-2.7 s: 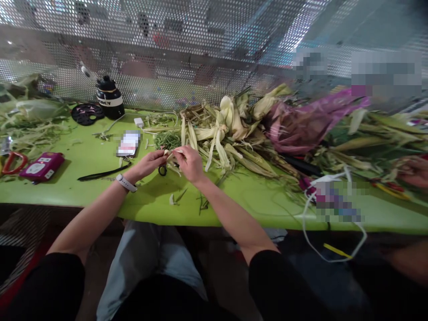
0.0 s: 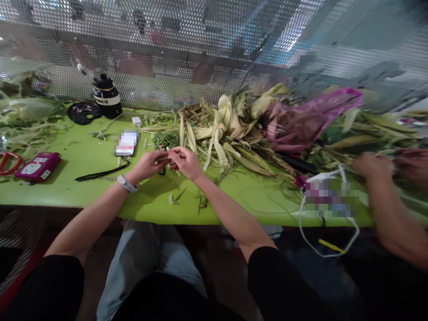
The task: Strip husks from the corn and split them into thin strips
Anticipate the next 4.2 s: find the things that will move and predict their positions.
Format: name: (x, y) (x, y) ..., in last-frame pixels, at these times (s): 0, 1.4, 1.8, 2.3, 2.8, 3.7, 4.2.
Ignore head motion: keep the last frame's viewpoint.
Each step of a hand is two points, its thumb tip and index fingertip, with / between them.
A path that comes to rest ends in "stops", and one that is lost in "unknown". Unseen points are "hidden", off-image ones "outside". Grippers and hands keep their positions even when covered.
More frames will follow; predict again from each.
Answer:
knotted pale corn husk strips: (167, 158) (179, 170) (177, 168) (170, 159) (172, 158) (166, 150) (164, 151)
left hand: (170, 163)/(170, 162) (177, 182)/(177, 181) (185, 170)/(174, 176) (176, 156)/(171, 164) (176, 157)/(173, 165) (168, 151)/(169, 154) (167, 150)/(170, 150)
right hand: (168, 153)/(169, 154) (172, 150)/(172, 153) (173, 149)/(172, 154) (172, 147)/(179, 155) (183, 138)/(185, 148) (177, 143)/(183, 152) (162, 163)/(168, 167)

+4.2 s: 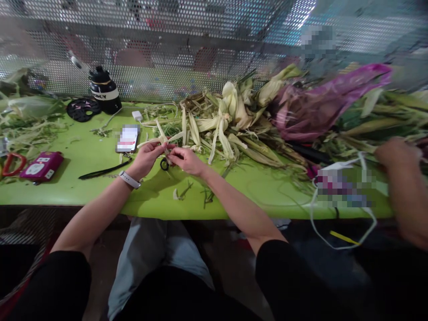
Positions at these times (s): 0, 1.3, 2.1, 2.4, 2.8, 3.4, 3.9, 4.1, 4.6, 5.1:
knotted pale corn husk strips: (166, 145) (173, 150) (176, 155) (173, 159) (178, 163) (175, 156) (177, 158) (177, 154) (169, 147) (163, 143)
left hand: (168, 144)/(171, 144) (176, 155)/(174, 154) (179, 160)/(175, 161) (182, 167)/(177, 167) (183, 163)/(170, 172) (176, 150)/(176, 160) (179, 156)/(177, 163) (179, 154)/(178, 161) (173, 146)/(169, 149) (165, 139)/(164, 141)
right hand: (164, 158)/(170, 162) (181, 137)/(178, 145) (180, 140)/(177, 139) (168, 158)/(167, 152) (171, 152)/(171, 151) (179, 137)/(186, 151) (175, 142)/(188, 154) (180, 137)/(186, 148) (169, 147)/(179, 157) (180, 138)/(184, 141)

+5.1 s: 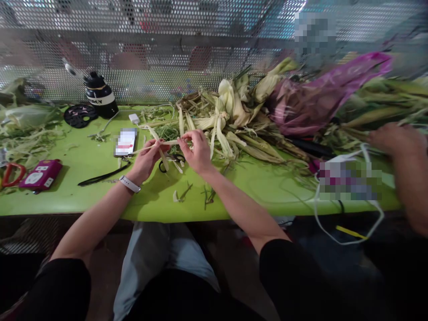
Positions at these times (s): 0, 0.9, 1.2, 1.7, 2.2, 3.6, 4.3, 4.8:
knotted pale corn husk strips: (160, 146) (162, 150) (170, 155) (174, 157) (171, 152) (170, 150) stops
left hand: (161, 142)/(161, 144) (160, 142)/(163, 144) (172, 153)/(172, 156) (172, 154)/(173, 157) (172, 154)/(171, 153) (169, 154)/(163, 149) (166, 149)/(164, 145) (169, 153)/(165, 159)
right hand: (177, 140)/(181, 143) (168, 157)/(175, 161) (170, 145)/(167, 149) (174, 142)/(172, 147) (172, 143)/(173, 145) (177, 142)/(172, 143) (170, 151)/(167, 150) (171, 148)/(169, 148)

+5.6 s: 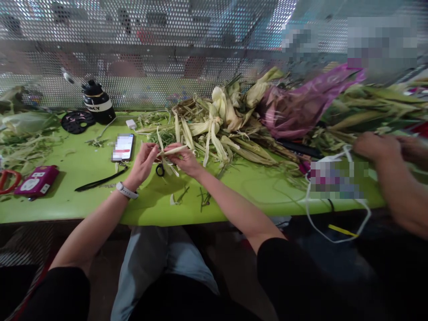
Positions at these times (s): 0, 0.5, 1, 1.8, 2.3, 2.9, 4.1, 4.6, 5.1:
knotted pale corn husk strips: (164, 153) (164, 156) (165, 160) (164, 156) (166, 157) (166, 159) (167, 159) (169, 159) (155, 147)
left hand: (158, 147)/(159, 149) (168, 158)/(168, 160) (165, 162)/(165, 166) (163, 154)/(163, 153) (164, 157)/(166, 152) (164, 161)/(170, 152) (168, 157)/(168, 163) (169, 159)/(171, 162) (156, 147)/(157, 142)
right hand: (166, 156)/(163, 153) (168, 150)/(167, 152) (169, 147)/(169, 155) (168, 149)/(168, 159) (168, 152)/(171, 155) (170, 149)/(173, 152) (169, 147)/(166, 161) (171, 146)/(168, 156) (160, 164)/(159, 165)

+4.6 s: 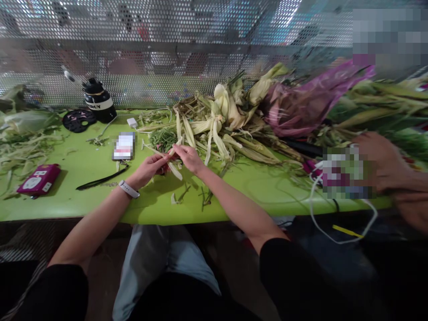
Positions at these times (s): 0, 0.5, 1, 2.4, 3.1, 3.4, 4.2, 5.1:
knotted pale corn husk strips: (170, 158) (156, 146) (157, 148) (159, 150) (167, 154) (166, 154) (163, 152) (163, 156)
left hand: (170, 158)/(172, 161) (157, 146)/(158, 141) (156, 148)/(157, 143) (162, 150)/(157, 149) (165, 158)/(167, 158) (167, 158)/(167, 150) (164, 155)/(161, 149) (165, 159)/(163, 150)
right hand: (172, 145)/(169, 155) (161, 163)/(160, 164) (163, 156)/(166, 160) (167, 157)/(169, 143) (171, 152)/(169, 154) (168, 154)/(169, 154) (160, 157)/(167, 155) (163, 157)/(169, 158)

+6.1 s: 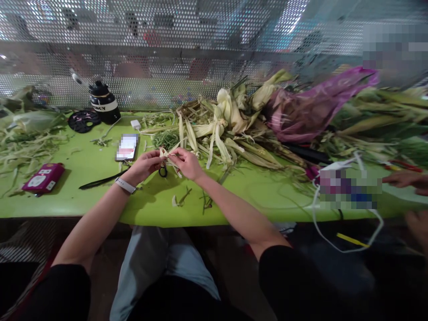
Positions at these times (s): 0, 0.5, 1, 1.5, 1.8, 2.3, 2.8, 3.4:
left hand: (167, 160)/(166, 156) (168, 160)/(167, 156) (167, 158)/(166, 154) (163, 153)/(157, 148) (167, 159)/(166, 156) (169, 159)/(165, 157) (168, 158)/(168, 157) (169, 161)/(163, 156)
right hand: (167, 157)/(169, 159) (167, 157)/(169, 159) (167, 156)/(169, 159) (164, 162)/(168, 164) (169, 155)/(171, 157) (170, 151)/(177, 150) (170, 154)/(171, 153) (167, 161)/(173, 154)

